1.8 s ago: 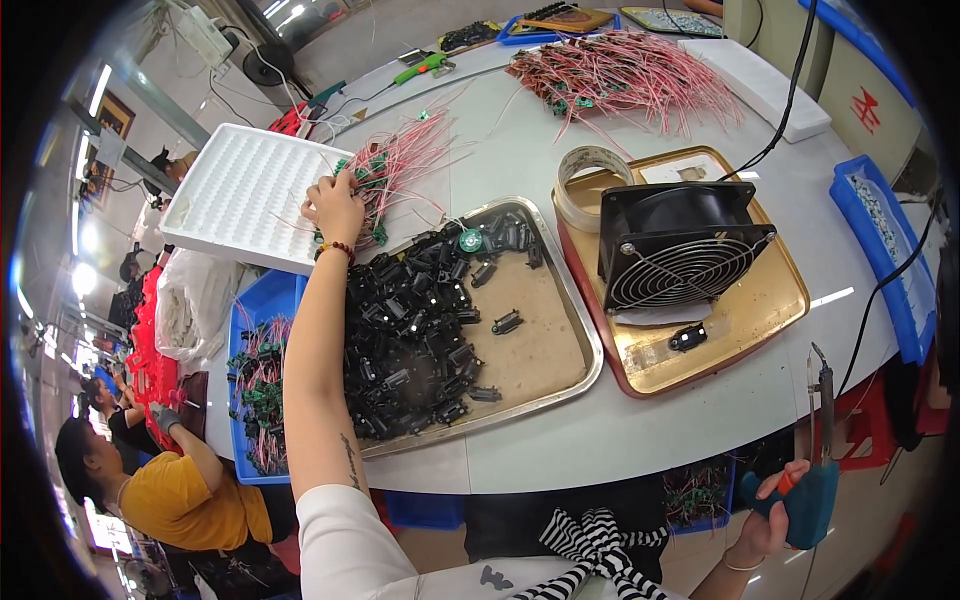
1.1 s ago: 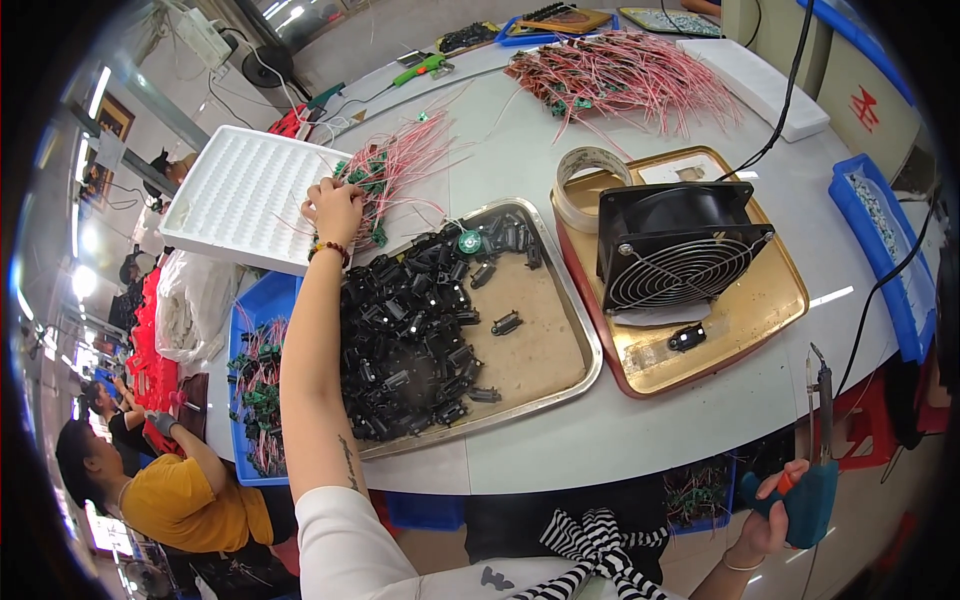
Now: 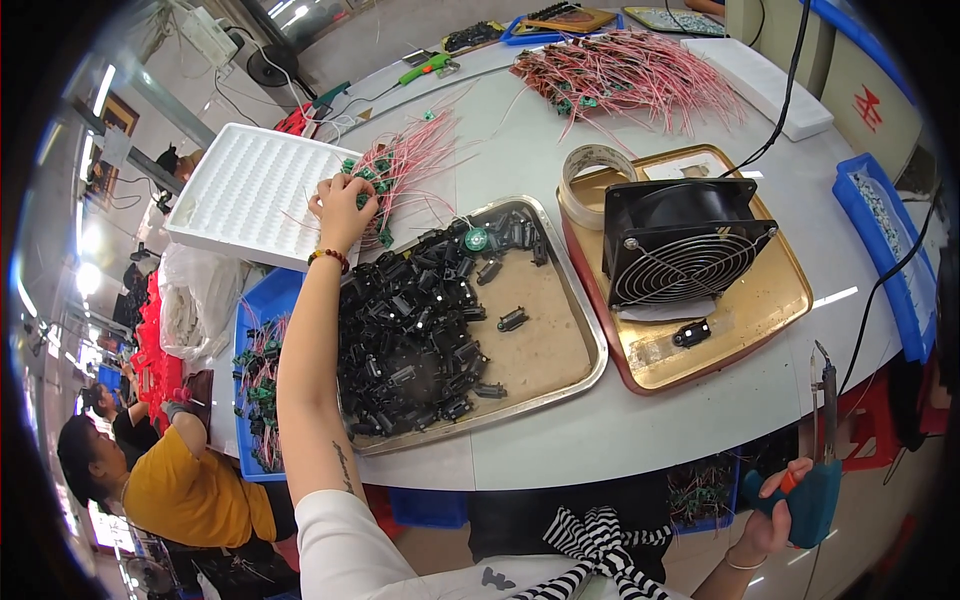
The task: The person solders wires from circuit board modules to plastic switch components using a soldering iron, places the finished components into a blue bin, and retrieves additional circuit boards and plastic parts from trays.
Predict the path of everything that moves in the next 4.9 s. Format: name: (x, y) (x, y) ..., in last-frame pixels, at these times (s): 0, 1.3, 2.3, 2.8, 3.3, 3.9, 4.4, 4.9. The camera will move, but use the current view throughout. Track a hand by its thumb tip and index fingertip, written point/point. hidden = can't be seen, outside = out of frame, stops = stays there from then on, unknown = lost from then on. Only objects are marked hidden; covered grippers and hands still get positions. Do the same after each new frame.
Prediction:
teal soldering gun: (818, 477) (817, 478) (819, 482) (821, 483) (825, 485) (815, 472) (787, 459) (770, 460)
green circuit board module with wires: hidden (442, 227) (434, 221) (376, 178) (645, 433) (681, 336) (666, 358) (670, 354)
left hand: (373, 203)/(370, 197) (502, 303)/(491, 301) (437, 210)/(409, 228) (373, 198)/(392, 196) (656, 468)/(641, 449) (674, 342)/(678, 329) (668, 339)/(676, 326) (663, 338)/(676, 319)
right hand: (780, 503)/(798, 468) (779, 505)/(795, 469) (780, 507)/(799, 473) (781, 507)/(802, 473) (782, 511)/(803, 473) (771, 501)/(796, 460) (750, 490)/(766, 448) (736, 478)/(742, 468)

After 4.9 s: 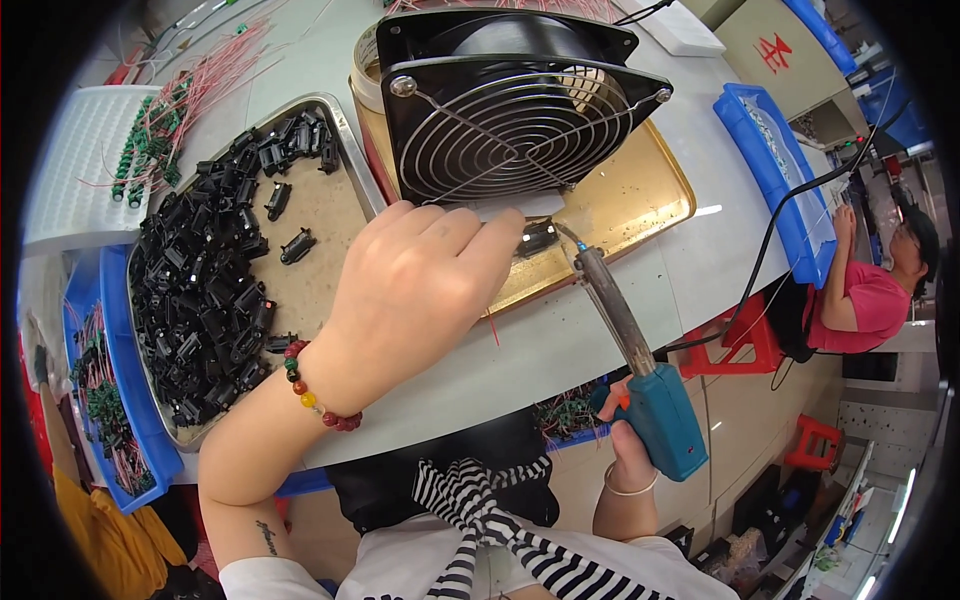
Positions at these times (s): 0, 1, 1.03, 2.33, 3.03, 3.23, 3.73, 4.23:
teal soldering gun: (655, 390) (660, 385) (660, 385) (635, 401) (673, 381) (682, 393) (647, 394) (685, 395)
green circuit board module with wires: (502, 270) (505, 269) (504, 269) (467, 318) (473, 292) (474, 307) (450, 258) (459, 221)
left hand: (491, 249)/(507, 222) (488, 250)/(501, 227) (488, 249)/(501, 228) (468, 248)/(491, 220) (474, 297)/(485, 284) (464, 293)/(490, 282) (446, 292)/(465, 284) (469, 266)/(455, 267)
right hand: (615, 415)/(619, 400) (616, 424)/(622, 392) (616, 425)/(623, 391) (606, 438)/(616, 393) (636, 428)/(640, 375) (633, 435)/(647, 378) (614, 432)/(627, 389) (635, 440)/(650, 378)

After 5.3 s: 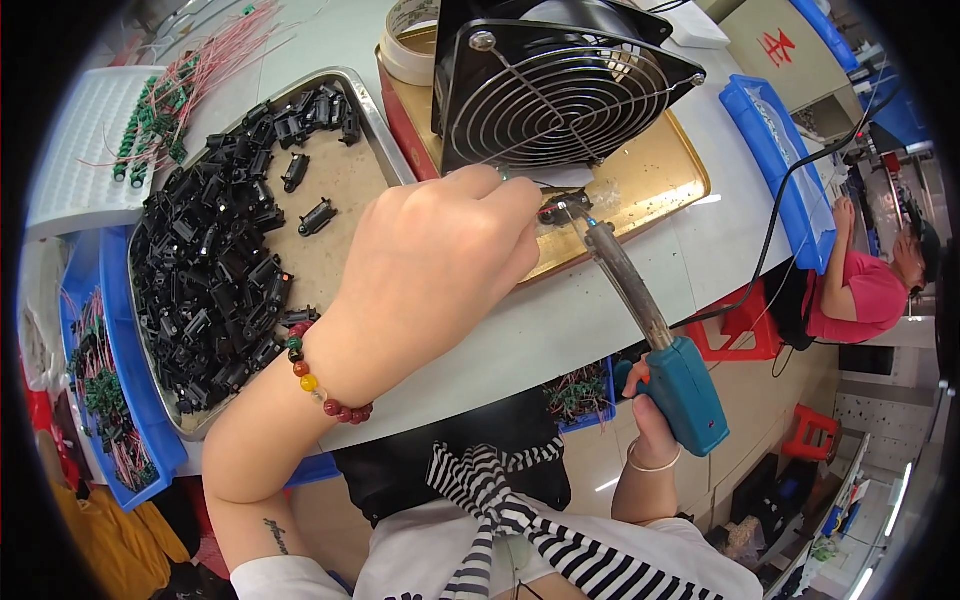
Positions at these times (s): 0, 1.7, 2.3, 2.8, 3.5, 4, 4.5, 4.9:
teal soldering gun: (677, 364) (693, 360) (705, 361) (707, 363) (733, 355) (730, 366) (731, 352) (723, 372)
green circuit board module with wires: (502, 177) (481, 171) (506, 210) (531, 249) hidden hidden (76, 347) hidden
black plastic switch: (566, 207) (566, 207) (566, 207) (574, 211) hidden hidden (80, 325) hidden
left hand: (507, 224)/(508, 219) (509, 224)/(502, 220) (515, 241)/(502, 221) (540, 276)/(530, 244) unknown
right hand: (637, 390)/(640, 378) (649, 403)/(670, 339) (659, 401)/(671, 343) (669, 398)/(681, 348) (688, 396)/(697, 342) (685, 413)/(695, 352) (690, 397)/(699, 337) (678, 417)/(687, 356)

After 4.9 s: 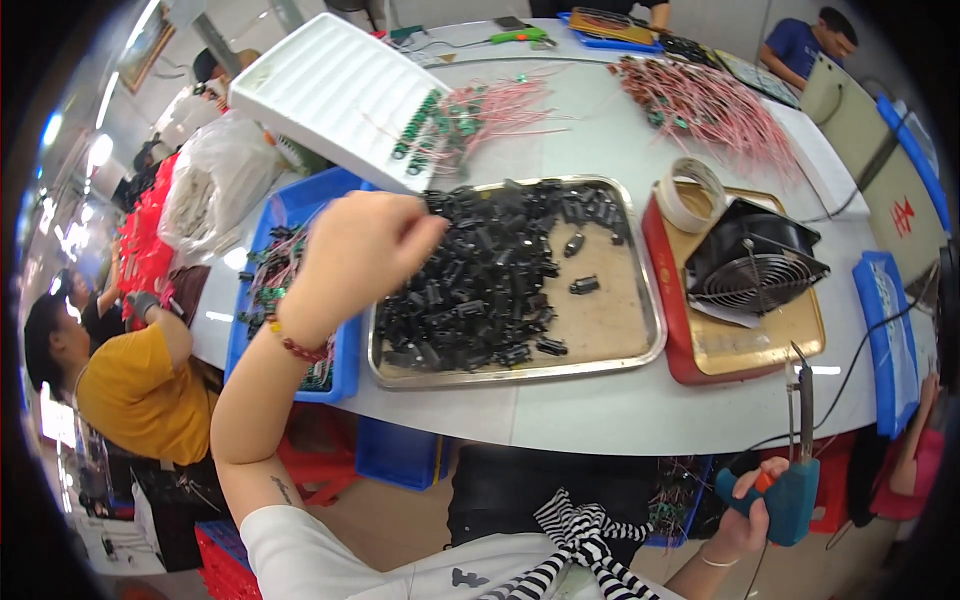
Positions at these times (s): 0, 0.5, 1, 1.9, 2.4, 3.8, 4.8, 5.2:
teal soldering gun: (797, 477) (798, 497) stops
black plastic switch: (583, 285) (630, 308) (702, 344) stops
black plastic switch: (574, 244) (574, 244) (574, 244) (574, 244) (571, 241) (728, 337) stops
green circuit board module with wires: hidden hidden hidden hidden hidden hidden (487, 111) (395, 67)
left hand: (435, 229)/(411, 234) (639, 324)/(634, 298) (694, 354)/(699, 335) (634, 308)/(643, 291) (569, 248)/(563, 242) (409, 153)/(405, 154) (474, 115)/(475, 116) (396, 54)/(401, 58)
right hand: (758, 504)/(776, 463) (763, 515)/(784, 481) stops

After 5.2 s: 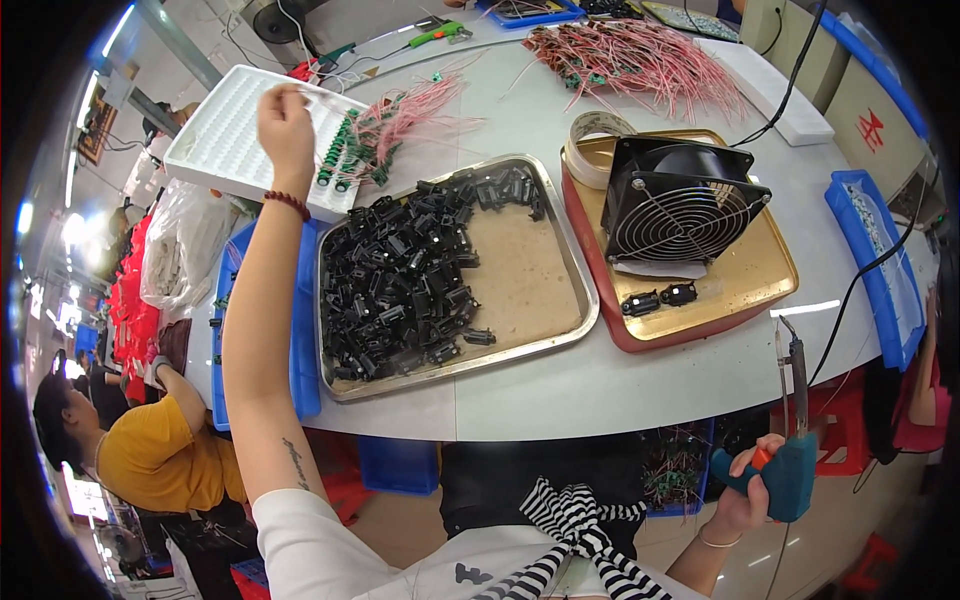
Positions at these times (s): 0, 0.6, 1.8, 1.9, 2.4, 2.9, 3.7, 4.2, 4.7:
green circuit board module with wires: (302, 100) (281, 90) (321, 185) (333, 176) (329, 131) (240, 91) (508, 204) (543, 230) (572, 238)
green circuit board module with wires: hidden hidden hidden hidden hidden (399, 175) (568, 309) (568, 309) (550, 313)
left hand: (298, 90)/(306, 90) (271, 89)/(279, 89) (352, 163)/(347, 176) (354, 145)/(354, 156) (336, 98)/(347, 97) (220, 59)/(245, 42) (502, 210)/(498, 221) (547, 301)/(529, 293) (556, 306)/(543, 298)

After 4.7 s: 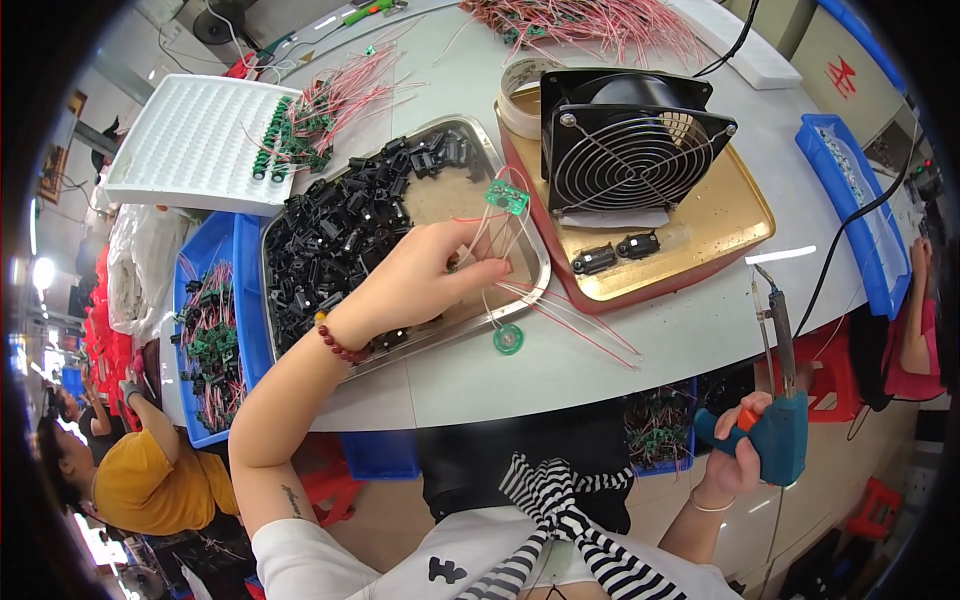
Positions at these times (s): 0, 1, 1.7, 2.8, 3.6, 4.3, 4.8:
green circuit board module with wires: (507, 196) (406, 184) (469, 243) (485, 409) stops
green circuit board module with wires: (492, 282) (442, 281) (432, 278) (495, 322) (489, 324) (534, 279) (537, 244)
left hand: (499, 273)/(486, 266) (451, 270)/(445, 267) (421, 236)/(426, 242) (470, 327)/(465, 298) (472, 332)/(494, 315) (547, 297)/(545, 297) (565, 250)/(554, 254)
right hand: (743, 443)/(760, 398) (741, 444)/(760, 397) (740, 446)/(760, 397) (742, 447)/(761, 401) (742, 446)/(760, 401) (742, 444)/(760, 397) (721, 444)/(744, 393)

